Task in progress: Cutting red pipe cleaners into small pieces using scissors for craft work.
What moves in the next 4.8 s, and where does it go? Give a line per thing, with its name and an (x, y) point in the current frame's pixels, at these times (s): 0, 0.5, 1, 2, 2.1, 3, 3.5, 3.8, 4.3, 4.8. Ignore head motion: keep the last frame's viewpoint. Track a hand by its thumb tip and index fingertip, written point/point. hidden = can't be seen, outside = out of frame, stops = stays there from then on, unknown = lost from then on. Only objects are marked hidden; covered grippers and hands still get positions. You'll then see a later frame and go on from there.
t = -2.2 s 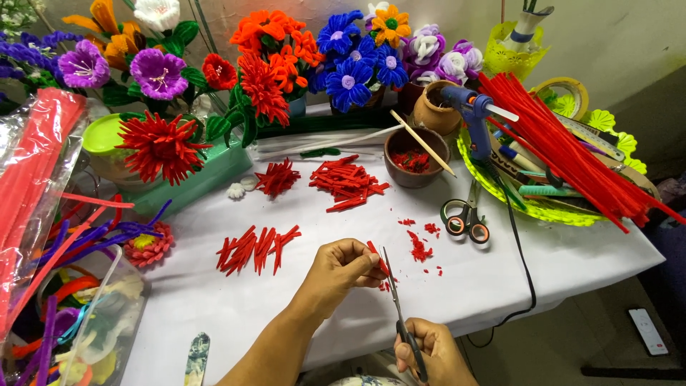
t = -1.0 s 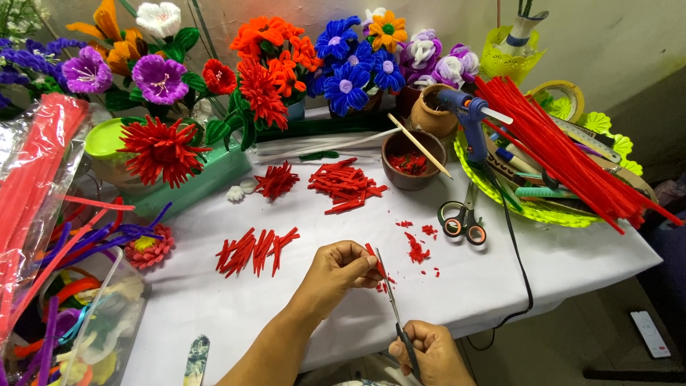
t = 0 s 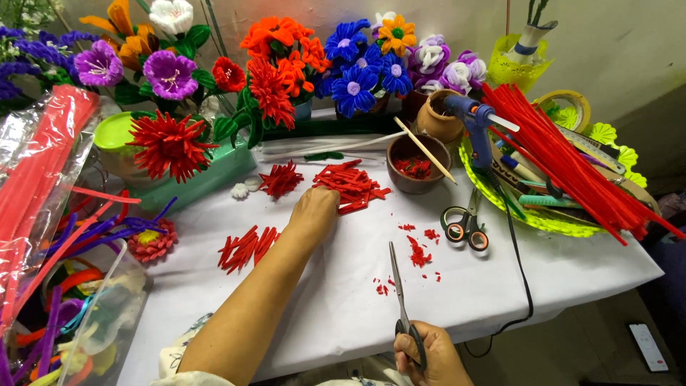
large black-handled scissors: (403, 311) (401, 312) (400, 321) (400, 325) (401, 325) (396, 326) (419, 280) (432, 274) (428, 280) (399, 313)
short red pipe cleaner piece: hidden (355, 219) (381, 260) (381, 264) (381, 265) (375, 267) (391, 294) (394, 286) (393, 287) (374, 261)
left hand: (318, 212)/(325, 214) (360, 230)/(359, 233) (385, 267)/(381, 275) (387, 272)/(382, 279) (385, 267)/(380, 275) (372, 256)/(370, 264) (389, 284)/(391, 284) (393, 291)/(391, 286) (395, 288)/(392, 291) (380, 260)/(372, 269)
right hand: (395, 335)/(398, 344) (392, 339)/(395, 348) (392, 346)/(393, 353) (393, 347)/(399, 357) (394, 348)/(400, 358) (386, 350)/(407, 361) (400, 309)/(395, 305) (394, 299)/(406, 295) (393, 300)/(402, 300) (386, 345)/(391, 341)

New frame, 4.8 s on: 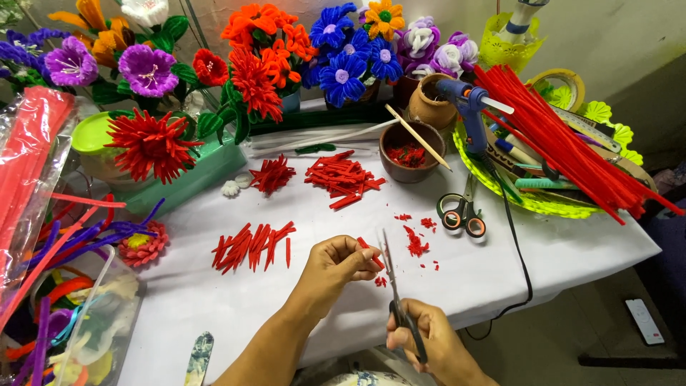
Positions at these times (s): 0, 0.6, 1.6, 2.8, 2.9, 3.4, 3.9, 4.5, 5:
short red pipe cleaner piece: hidden hidden hidden hidden hidden hidden hidden (354, 220) (375, 243)
left hand: (376, 251)/(368, 260) (372, 251)/(371, 258) (372, 252)/(372, 260) (373, 251)/(372, 262) (371, 251)/(364, 259) (290, 219)/(294, 211) (333, 205)/(338, 204) (357, 223)/(355, 225) (379, 248)/(368, 237)
right hand: (386, 336)/(391, 331) (392, 336)/(391, 336) (391, 334)/(392, 339) (386, 333)/(403, 343) (387, 330)/(400, 345) (394, 319)/(394, 333) (394, 322)/(393, 335) (388, 328)/(391, 336) (393, 334)/(390, 338)

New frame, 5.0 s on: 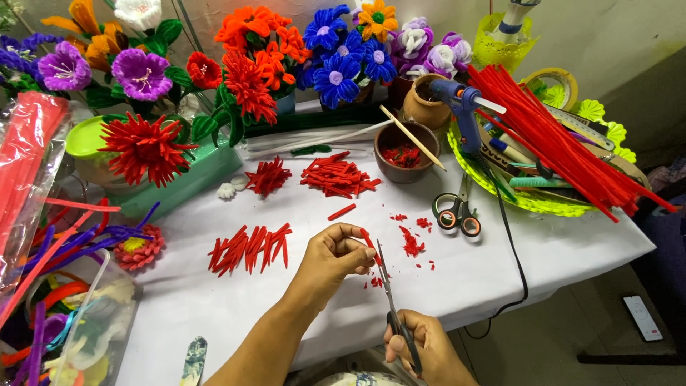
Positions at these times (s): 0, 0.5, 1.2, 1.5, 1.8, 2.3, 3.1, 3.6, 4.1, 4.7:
large black-handled scissors: (393, 310) (393, 309) (393, 308) (392, 308) (393, 308) (424, 268) (436, 259) (412, 288) (392, 309) (392, 309)
short red pipe cleaner piece: (371, 246) (372, 249) (373, 250) (372, 248) (372, 248) (378, 264) (386, 269) (374, 251) stops
left hand: (374, 251)/(364, 239) (375, 255)/(364, 240) (377, 255)/(366, 242) (375, 253)/(366, 242) (375, 253)/(365, 241) (382, 271)/(380, 270) (392, 277)/(386, 279) (375, 253)/(373, 260) (371, 249)/(365, 257) (371, 250)/(367, 258)
right hand: (389, 336)/(387, 340) (389, 335)/(386, 340) (387, 331)/(392, 340) (385, 330)/(397, 341) (384, 329)/(398, 340) (405, 303)/(399, 298) (397, 279)/(407, 277) (398, 316)/(397, 313) (386, 337)/(387, 338) (385, 335)/(391, 342)

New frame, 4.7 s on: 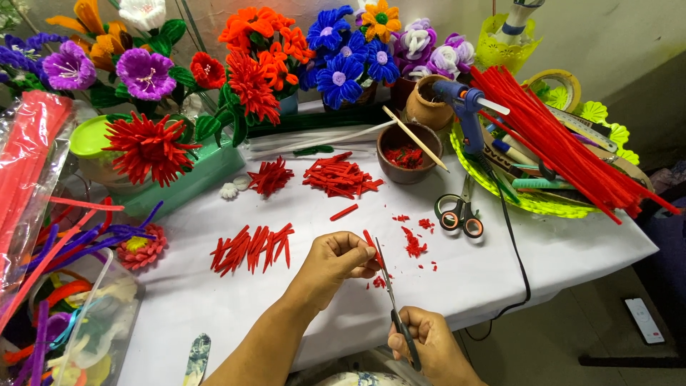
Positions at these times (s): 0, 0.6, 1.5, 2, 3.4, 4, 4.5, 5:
large black-handled scissors: (394, 309) (394, 309) (394, 309) (395, 307) (426, 323) (474, 295) (494, 302) (489, 298)
short red pipe cleaner piece: (373, 248) (373, 247) (373, 246) (353, 241) hidden hidden hidden hidden
left hand: (374, 250)/(370, 257) (374, 248)/(370, 257) (373, 247)/(370, 255) (353, 243)/(352, 247) (370, 240)/(363, 209) (405, 318)/(374, 256) (458, 226)/(416, 191) (344, 211)/(339, 199)
right hand: (387, 335)/(393, 341) (387, 335)/(400, 341) (385, 332)/(403, 341) (385, 329)/(398, 339) (447, 350)/(464, 339) (473, 323)/(511, 324) (492, 335)/(517, 337) (486, 333)/(507, 333)

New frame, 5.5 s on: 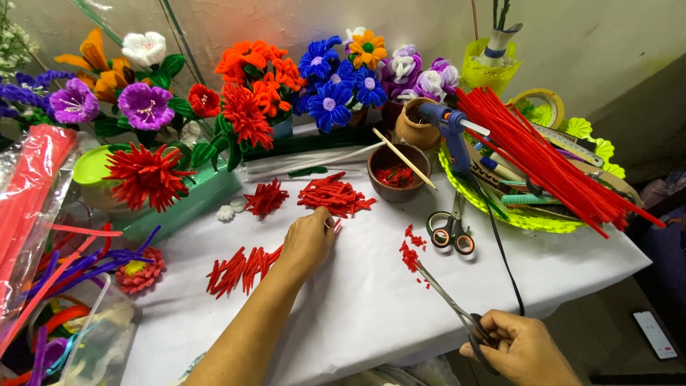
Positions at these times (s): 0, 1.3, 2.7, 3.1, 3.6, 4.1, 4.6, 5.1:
large black-handled scissors: (463, 316) (386, 310) (387, 318) (388, 319) (400, 310) (417, 269) (423, 271) (391, 316)
short red pipe cleaner piece: hidden (367, 247) (368, 255) (368, 256) (369, 256) (384, 282) (382, 279) (369, 256)
left hand: (336, 225)/(329, 227) (370, 248)/(366, 257) (366, 246)/(364, 253) (365, 245)/(362, 255) (366, 247)/(365, 255) (381, 270)/(380, 270) (385, 273)/(381, 279) (371, 248)/(362, 260)
right hand: (461, 351)/(477, 346) (379, 336)/(379, 341) (375, 344)/(393, 350) (376, 345)/(396, 352) (383, 333)/(387, 340) (393, 300)/(392, 295) (387, 296)/(396, 290) (383, 350)/(385, 348)

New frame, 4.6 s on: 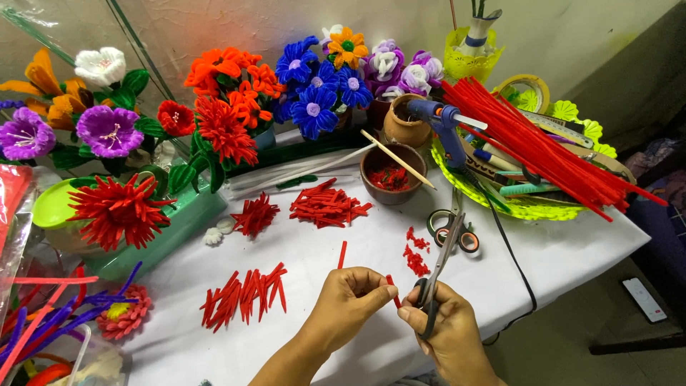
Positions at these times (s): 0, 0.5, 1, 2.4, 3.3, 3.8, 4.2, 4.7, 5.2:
large black-handled scissors: (434, 279) (407, 330) (405, 331) (405, 330) (410, 316) stops
short red pipe cleaner piece: (342, 254) (342, 254) (342, 254) (342, 254) (345, 257) (344, 257) (342, 261) (340, 266) (366, 272)
short red pipe cleaner piece: (393, 293) (379, 273) (379, 273) (378, 270) hidden hidden hidden hidden hidden
left hand: (397, 287)/(393, 294) (380, 263)/(372, 277) (378, 264)/(373, 279) (377, 262)/(376, 275) (344, 265)/(334, 267) (341, 259)/(330, 258) (339, 260)/(335, 265) (325, 269)/(328, 273) (367, 265)/(367, 265)
right hand: (400, 310)/(408, 302) (404, 369)/(404, 364) (401, 361)/(407, 366) (396, 357)/(418, 365) (403, 342)/(411, 354) (403, 343)/(412, 356) (403, 343)/(413, 356) (403, 343)/(411, 355) (402, 345)/(406, 358)

